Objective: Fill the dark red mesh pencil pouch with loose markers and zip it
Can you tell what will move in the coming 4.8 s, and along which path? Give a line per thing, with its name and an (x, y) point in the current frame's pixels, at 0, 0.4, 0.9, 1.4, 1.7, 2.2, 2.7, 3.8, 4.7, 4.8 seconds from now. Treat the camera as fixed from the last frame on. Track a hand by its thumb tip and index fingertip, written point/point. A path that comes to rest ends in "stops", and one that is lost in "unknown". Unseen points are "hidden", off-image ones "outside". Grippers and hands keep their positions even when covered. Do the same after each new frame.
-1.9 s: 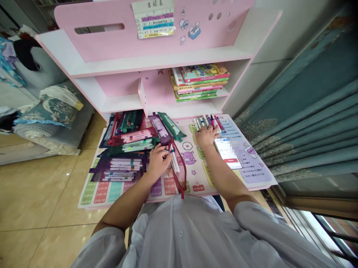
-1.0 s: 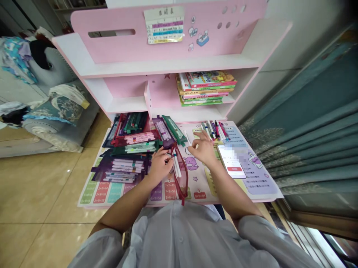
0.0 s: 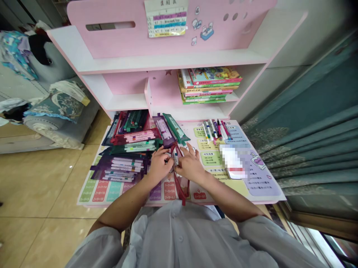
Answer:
white marker with yellow cap: (206, 131) (206, 131) (206, 131) (206, 131) (205, 132) (191, 139) (183, 159) (177, 163) stops
right hand: (178, 167)/(178, 166) (176, 165)/(177, 164) (200, 138)/(204, 135) (205, 140)/(209, 137) (203, 140)/(206, 139) (195, 147)/(197, 150) (191, 170)/(195, 171) (197, 139)/(197, 140) (207, 135)/(209, 133) (206, 135)/(208, 135)

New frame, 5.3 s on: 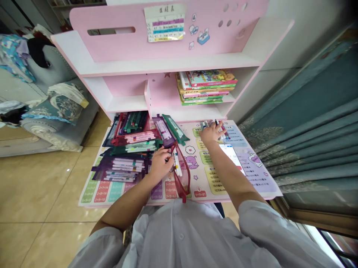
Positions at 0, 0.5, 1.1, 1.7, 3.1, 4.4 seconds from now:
white marker with teal cap: (202, 127) (194, 141) (175, 157) (175, 157) (175, 161) hidden
white marker with green cap: hidden hidden (206, 131) (206, 131) (205, 127) (179, 159)
right hand: (203, 131)/(206, 129) (194, 149)/(196, 153) (179, 165)/(181, 168) (175, 165)/(177, 165) (207, 130)/(212, 128) (182, 166)/(185, 170)

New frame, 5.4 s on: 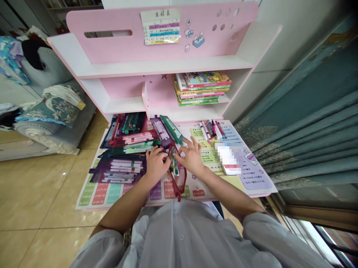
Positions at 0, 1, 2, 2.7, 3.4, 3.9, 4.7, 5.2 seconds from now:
white marker with purple cap: (203, 131) hidden (180, 156) (175, 158) (178, 161) stops
slim pink pen: hidden hidden (203, 129) (203, 129) (203, 129) (203, 129) (201, 128) (196, 131)

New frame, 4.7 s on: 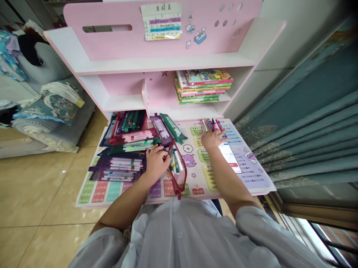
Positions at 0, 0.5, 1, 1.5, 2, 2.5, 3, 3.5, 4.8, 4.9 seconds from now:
slim pink pen: (202, 127) (197, 129) (183, 162) (176, 159) (176, 162) (176, 162) (176, 162) (176, 162) hidden hidden
white marker with black cap: hidden hidden (205, 128) (205, 128) (205, 128) (205, 128) (203, 127) (193, 138) (177, 163) (177, 163)
right hand: (207, 137)/(209, 134) (199, 140)/(200, 142) (190, 175)/(193, 178) (177, 169)/(179, 173) (183, 151)/(185, 153) (206, 135)/(208, 131) (206, 136)/(208, 133) (196, 146)/(198, 150) (183, 145)/(177, 142) (181, 144)/(174, 139)

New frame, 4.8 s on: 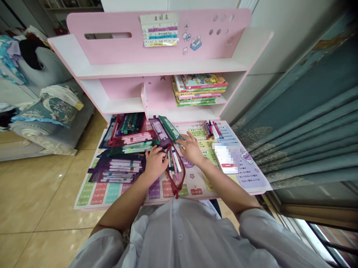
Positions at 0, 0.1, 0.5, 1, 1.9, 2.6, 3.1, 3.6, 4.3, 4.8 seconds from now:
dark red mesh pencil pouch: (176, 169) (176, 169) (170, 170) (177, 159) (175, 163) (170, 161) (170, 160) (170, 161) stops
left hand: (164, 158)/(166, 159) (164, 158)/(167, 159) (164, 157)/(167, 159) (168, 169)/(165, 162) (187, 152)/(187, 156) (194, 156)/(192, 159) (191, 152)/(192, 156) (189, 155)/(190, 158) (183, 157)/(185, 160) (182, 157)/(183, 160)
right hand: (181, 147)/(175, 143) (180, 145)/(172, 141) (179, 148)/(176, 148) (194, 153)/(193, 154) (193, 157)/(193, 157) (194, 157)/(194, 157) (193, 156)/(195, 158) (192, 158)/(195, 160) stops

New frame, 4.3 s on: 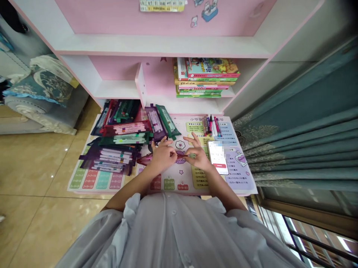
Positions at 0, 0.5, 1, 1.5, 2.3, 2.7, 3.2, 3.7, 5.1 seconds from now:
left hand: (174, 154)/(175, 157) (172, 154)/(173, 156) (170, 154)/(171, 156) (168, 153)/(169, 156) (165, 153)/(166, 156) (163, 153)/(165, 156) (162, 153)/(163, 157) (159, 153)/(159, 156) (150, 152)/(151, 154)

